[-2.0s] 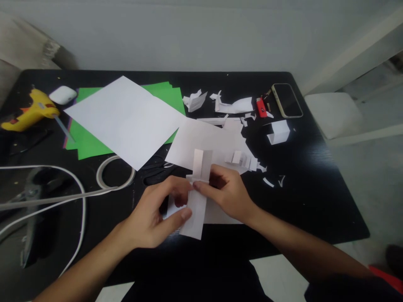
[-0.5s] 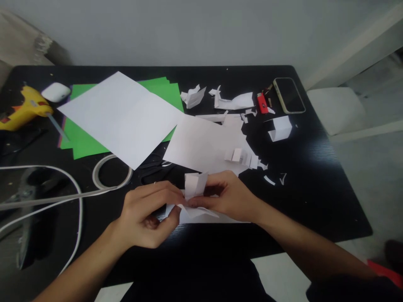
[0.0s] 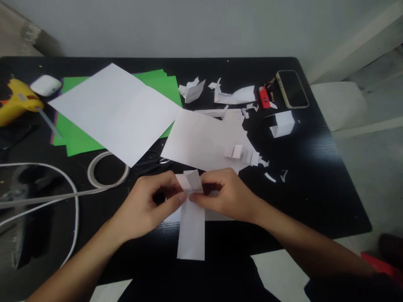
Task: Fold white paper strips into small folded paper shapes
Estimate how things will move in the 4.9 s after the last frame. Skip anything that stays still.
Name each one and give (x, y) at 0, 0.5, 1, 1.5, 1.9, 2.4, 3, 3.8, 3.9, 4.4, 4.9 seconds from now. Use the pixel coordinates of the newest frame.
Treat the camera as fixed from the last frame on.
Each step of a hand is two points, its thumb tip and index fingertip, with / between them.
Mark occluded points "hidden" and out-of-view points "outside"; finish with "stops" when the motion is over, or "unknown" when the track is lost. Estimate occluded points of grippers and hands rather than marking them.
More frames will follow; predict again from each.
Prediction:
long folded white paper strip: (192, 206) (188, 209) (187, 205) (189, 207) (189, 208) (191, 214) (191, 214) (191, 216) (191, 216) (191, 217) (191, 225)
left hand: (183, 194)/(185, 197) (185, 202)/(189, 202) (187, 198)/(191, 201) (187, 202)/(194, 202) (187, 205)/(194, 206) (186, 207)/(188, 212) (186, 208)/(189, 213) (184, 212)/(189, 214) (183, 213)/(190, 214) (183, 213)/(193, 213) (182, 220)/(192, 222)
right hand: (189, 199)/(187, 197) (189, 199)/(188, 202) (188, 196)/(193, 201) (188, 200)/(195, 205) (189, 202)/(194, 207) (192, 212)/(191, 209) (194, 210)/(192, 210) (198, 212)/(191, 212) (198, 213)/(192, 213) (198, 213)/(192, 212) (195, 222)/(190, 220)

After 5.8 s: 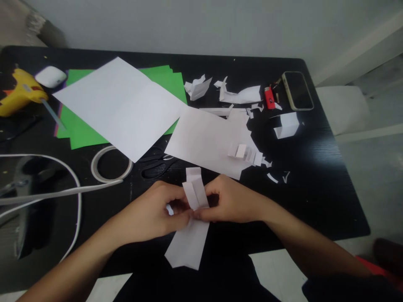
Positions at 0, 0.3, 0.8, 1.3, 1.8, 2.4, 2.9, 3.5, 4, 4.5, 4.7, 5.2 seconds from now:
long folded white paper strip: (193, 221) (193, 214) (194, 214) (194, 215) (193, 215) (192, 209) (196, 213) (193, 211) stops
left hand: (186, 214)/(194, 217) (184, 209)/(193, 212) (186, 208)/(196, 209) (188, 212)/(194, 213) (190, 211)/(199, 211) (187, 209)/(192, 210) (191, 207)/(187, 212) (184, 208)/(182, 213) (183, 209)/(179, 214) (183, 208)/(181, 215) (184, 208)/(180, 215) (187, 204)/(188, 207)
right hand: (196, 218)/(196, 216) (199, 210)/(195, 212) (200, 209)/(194, 210) (201, 213)/(197, 213) (195, 210)/(193, 213) (197, 203)/(200, 185) (198, 205)/(191, 205) (197, 205)/(192, 203) (196, 209)/(191, 207) (196, 209)/(191, 207) (197, 209)/(193, 208) (195, 206)/(190, 153)

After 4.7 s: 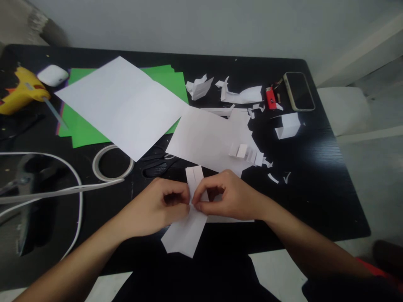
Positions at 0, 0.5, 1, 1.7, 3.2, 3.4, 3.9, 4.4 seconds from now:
long folded white paper strip: (191, 211) (193, 212) (192, 206) (194, 208) (196, 211) (195, 208) (190, 196) (190, 191)
left hand: (185, 207)/(181, 214) (188, 204)/(189, 206) (190, 201)/(189, 205) (190, 205)/(194, 210) (191, 206)/(193, 210) (192, 202)/(192, 208) (188, 187)/(188, 193) (189, 187)/(188, 193)
right hand: (197, 209)/(194, 207) (196, 206)/(191, 152) (193, 198)/(186, 186) (197, 202)/(191, 194) (200, 206)/(191, 200) (196, 204)/(192, 196) (200, 189)/(193, 176) (192, 205)/(190, 179)

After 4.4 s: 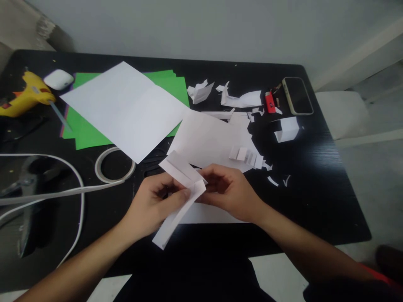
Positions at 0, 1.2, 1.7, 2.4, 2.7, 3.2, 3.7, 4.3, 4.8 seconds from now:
long folded white paper strip: (191, 193) (199, 218) (198, 215) (193, 200) (192, 198) (196, 197) (189, 187) (199, 184) (196, 180)
left hand: (190, 189)/(189, 195) (187, 209)/(196, 213) (186, 211)/(194, 215) (186, 190)/(189, 194) (187, 189)/(191, 190) (192, 190)/(193, 191) (188, 179)/(185, 188) (176, 170)/(174, 160) (191, 188)/(186, 171)
right hand: (194, 206)/(192, 181) (200, 214)/(192, 198) (199, 210)/(194, 195) (199, 184)/(194, 177) (199, 181)/(196, 180) (199, 183)/(196, 182) (200, 198)/(194, 169) (202, 195)/(193, 181) (203, 179)/(197, 164)

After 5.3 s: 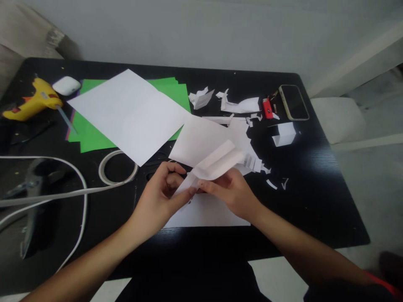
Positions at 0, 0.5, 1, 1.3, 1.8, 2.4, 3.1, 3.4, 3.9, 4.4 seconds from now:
long folded white paper strip: (200, 174) (201, 185) (202, 185) (205, 192) (198, 180) (198, 180) (195, 181) stops
left hand: (196, 186)/(185, 174) (191, 187)/(191, 173) (189, 188)/(190, 173) (182, 201)/(199, 192) (183, 184)/(189, 172) (183, 186)/(189, 182) (182, 183)/(187, 179) (183, 185)/(189, 181) (183, 190)/(190, 190) (182, 192)/(191, 190)

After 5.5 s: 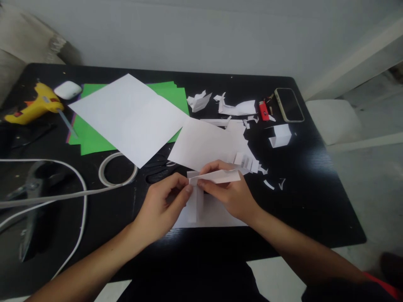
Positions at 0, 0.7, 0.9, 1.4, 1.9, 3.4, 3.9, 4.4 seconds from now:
long folded white paper strip: (199, 181) (197, 175) (196, 177) (197, 177) (198, 177) (196, 183) (195, 176) (195, 196)
left hand: (191, 187)/(188, 197) (188, 184)/(186, 193) (189, 186)/(188, 193) (189, 186)/(187, 195) (190, 187)/(191, 195) (187, 180)/(187, 193) (186, 179)/(187, 190) (190, 183)/(188, 192)
right hand: (197, 182)/(202, 175) (199, 183)/(198, 170) (197, 182)/(199, 176) (196, 183)/(200, 186) (195, 184)/(199, 191) (198, 191)/(187, 189) (210, 164)/(205, 173) (195, 180)/(192, 176)

